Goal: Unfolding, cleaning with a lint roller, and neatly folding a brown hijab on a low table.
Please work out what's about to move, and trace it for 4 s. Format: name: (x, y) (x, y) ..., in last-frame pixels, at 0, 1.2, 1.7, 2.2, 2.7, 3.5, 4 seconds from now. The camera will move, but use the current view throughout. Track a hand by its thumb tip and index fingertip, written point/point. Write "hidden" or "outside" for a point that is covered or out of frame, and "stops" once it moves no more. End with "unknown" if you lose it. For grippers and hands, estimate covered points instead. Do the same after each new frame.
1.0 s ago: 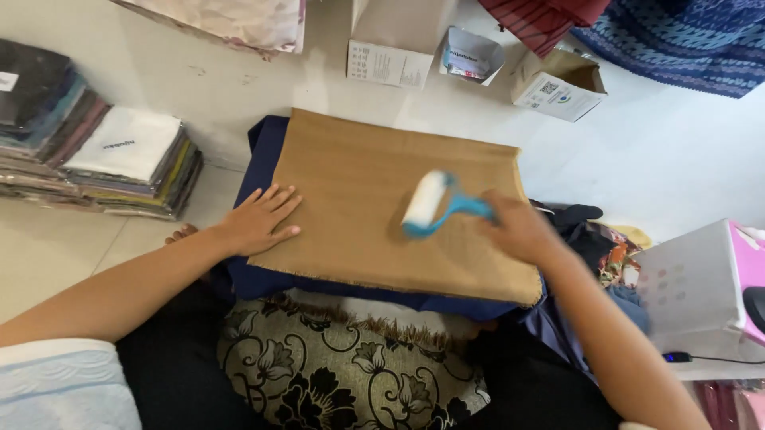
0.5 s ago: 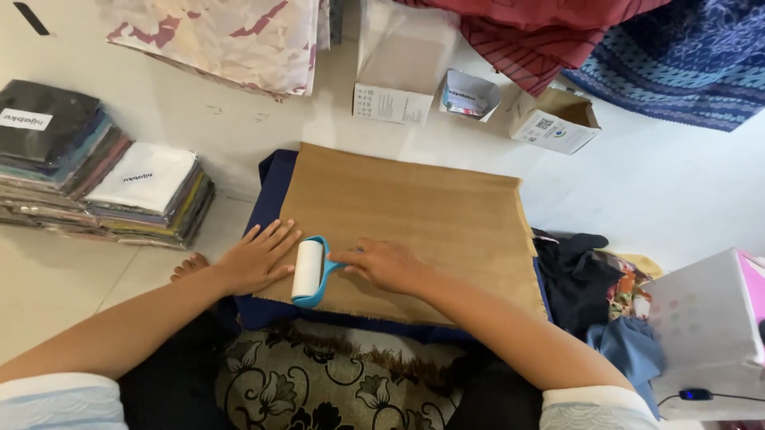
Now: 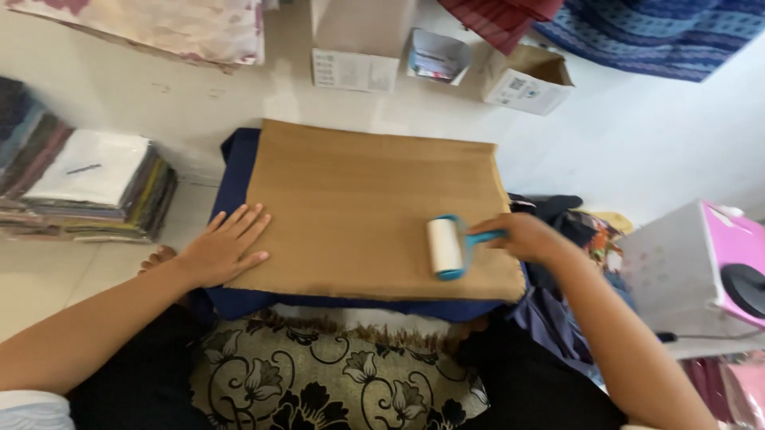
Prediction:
blue-handled lint roller: (453, 246) (476, 214) (412, 184) (439, 185) (531, 160) (567, 85) (567, 85)
left hand: (267, 255)/(267, 219) (300, 220)/(299, 190) (305, 190)/(299, 168) (298, 193)/(291, 168) (283, 196)/(276, 171) (289, 305)/(308, 259) (272, 272)/(273, 261)
right hand: (488, 249)/(469, 234) (514, 211)/(493, 203) (449, 182)/(431, 170) (474, 182)/(454, 174) (575, 167)/(560, 157) (590, 86)/(617, 73) (396, 318)/(397, 273)

